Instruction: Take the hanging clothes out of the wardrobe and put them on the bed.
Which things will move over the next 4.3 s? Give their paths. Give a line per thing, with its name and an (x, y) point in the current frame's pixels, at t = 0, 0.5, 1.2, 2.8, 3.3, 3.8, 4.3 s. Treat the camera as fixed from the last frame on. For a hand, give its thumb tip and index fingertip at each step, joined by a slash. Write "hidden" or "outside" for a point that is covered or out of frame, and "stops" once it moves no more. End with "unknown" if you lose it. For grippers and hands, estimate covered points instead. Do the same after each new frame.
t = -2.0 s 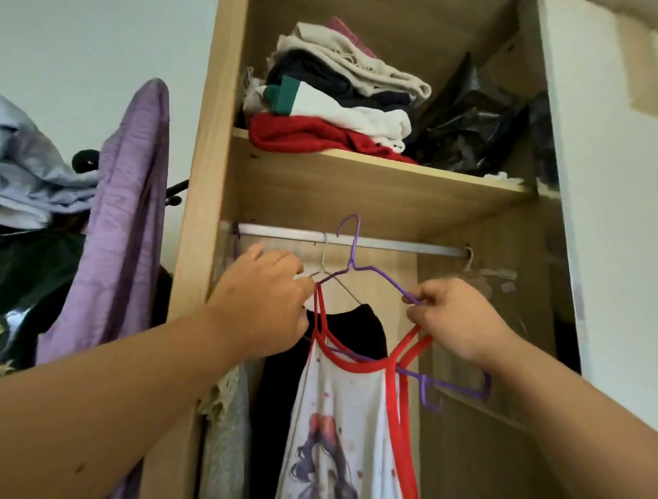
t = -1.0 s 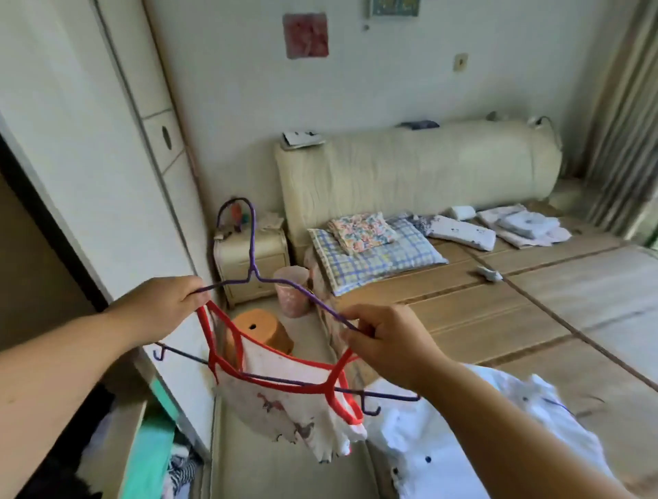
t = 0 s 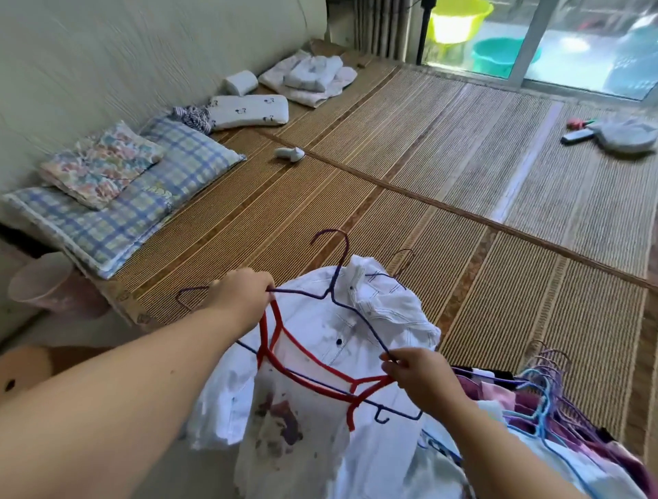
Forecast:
white camisole with red trim on purple hanger: (293, 422) (335, 388) (327, 381) stops
left hand: (274, 283)/(271, 288) (346, 319)/(343, 298) (274, 351)/(271, 320) unknown
right hand: (382, 360)/(377, 354) (410, 329)/(406, 328) (294, 323)/(289, 295) unknown

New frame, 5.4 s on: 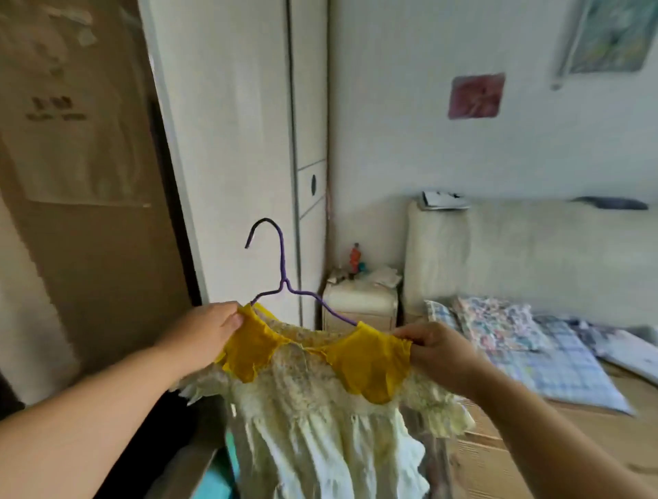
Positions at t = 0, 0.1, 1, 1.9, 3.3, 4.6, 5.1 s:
pale dress with yellow collar on purple hanger: (324, 417) (341, 426) (505, 482) outside (561, 452) stops
black trousers on wire hanger: (154, 453) (154, 453) (154, 453) (154, 453) (154, 453) (154, 453) outside
left hand: (240, 314)/(233, 328) (277, 319)/(272, 333) (544, 378)/(534, 373) outside (470, 357)/(471, 328) unknown
right hand: (393, 353)/(384, 359) (424, 376)/(417, 386) outside outside (470, 350)/(466, 327) outside outside

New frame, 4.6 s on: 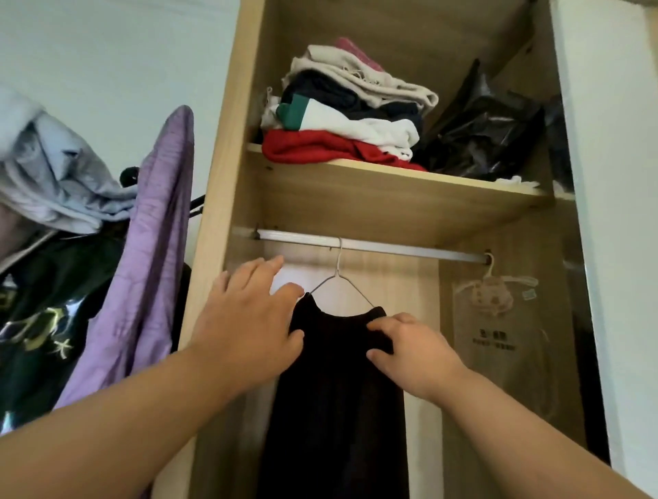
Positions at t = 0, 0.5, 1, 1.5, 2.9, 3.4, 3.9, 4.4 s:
black trousers on wire hanger: (337, 417) (329, 367) (322, 355) (346, 396) hidden hidden hidden hidden
left hand: (301, 330)/(301, 286) (273, 259)/(273, 238) (271, 259)/(261, 250) (277, 265)/(277, 256) unknown
right hand: (367, 348)/(364, 320) (344, 307)/(357, 299) (337, 284)/(337, 288) (382, 275)/(380, 281) unknown

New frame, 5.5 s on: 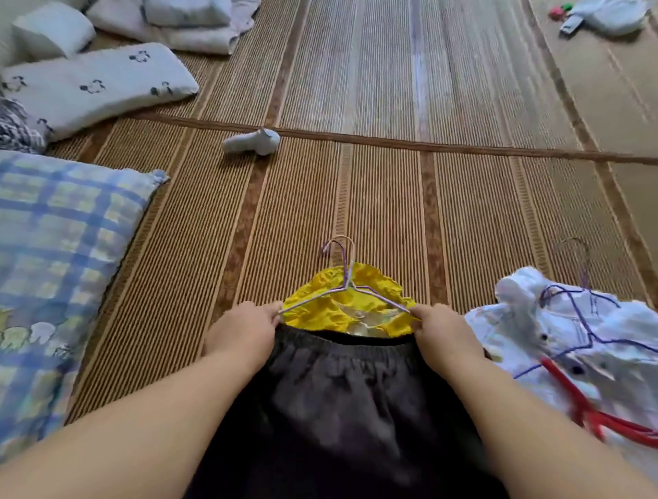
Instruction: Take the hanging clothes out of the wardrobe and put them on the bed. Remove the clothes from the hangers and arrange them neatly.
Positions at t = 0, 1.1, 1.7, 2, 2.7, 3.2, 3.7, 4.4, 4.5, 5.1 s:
white camisole with red trim on purple hanger: (632, 461) (632, 461) (632, 461) (632, 461) (632, 461) (632, 461) outside outside hidden hidden
black trousers on wire hanger: (344, 427) (273, 388) (321, 438) stops
left hand: (277, 307)/(278, 300) (226, 270)/(227, 256) (374, 347)/(395, 288) outside outside outside (532, 379)/(508, 370) outside outside unknown
right hand: (411, 317)/(405, 311) (314, 302)/(322, 265) (420, 389)/(432, 315) outside unknown

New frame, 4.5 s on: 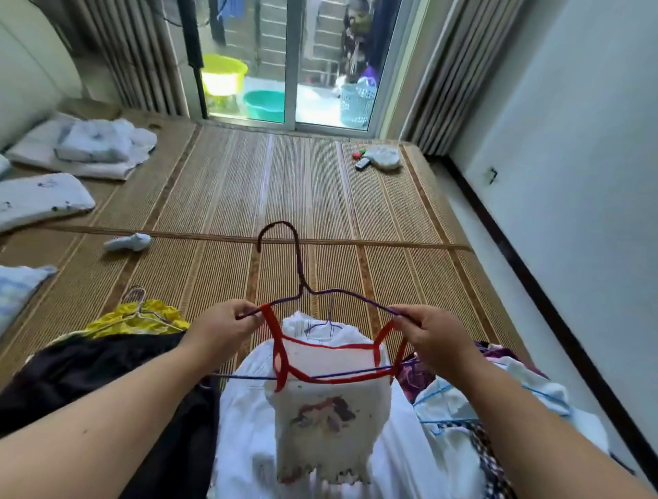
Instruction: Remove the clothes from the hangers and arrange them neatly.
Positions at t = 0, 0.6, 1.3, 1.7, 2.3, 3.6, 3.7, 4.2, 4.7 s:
white camisole with red trim on purple hanger: (329, 414) outside hidden hidden outside outside outside outside hidden
left hand: (269, 308)/(265, 317) outside unknown
right hand: (395, 316)/(385, 308) (279, 351)/(257, 339) outside outside outside outside outside outside/(61, 493) outside

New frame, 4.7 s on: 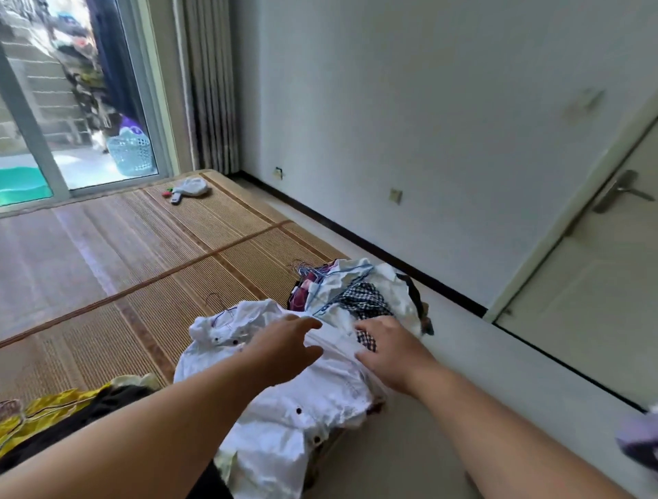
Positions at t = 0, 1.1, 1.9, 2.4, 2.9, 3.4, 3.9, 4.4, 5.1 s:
black and white checkered top on blue hanger: (365, 307) (365, 307) (365, 307) (373, 306) (385, 264) (402, 210) (406, 208) (295, 453) outside
left hand: (323, 344)/(322, 319) (354, 258)/(346, 253) (331, 297)/(314, 291) (320, 307)/(317, 311) (331, 247)/(334, 250) (322, 184)/(324, 188) (265, 170)/(269, 180) outside outside
right hand: (352, 348)/(353, 319) (385, 256)/(378, 248) (358, 272)/(352, 262) (363, 274)/(361, 276) (379, 228)/(378, 231) (380, 169)/(375, 169) (356, 139)/(350, 139) (217, 280)/(213, 286) (128, 380)/(132, 387)

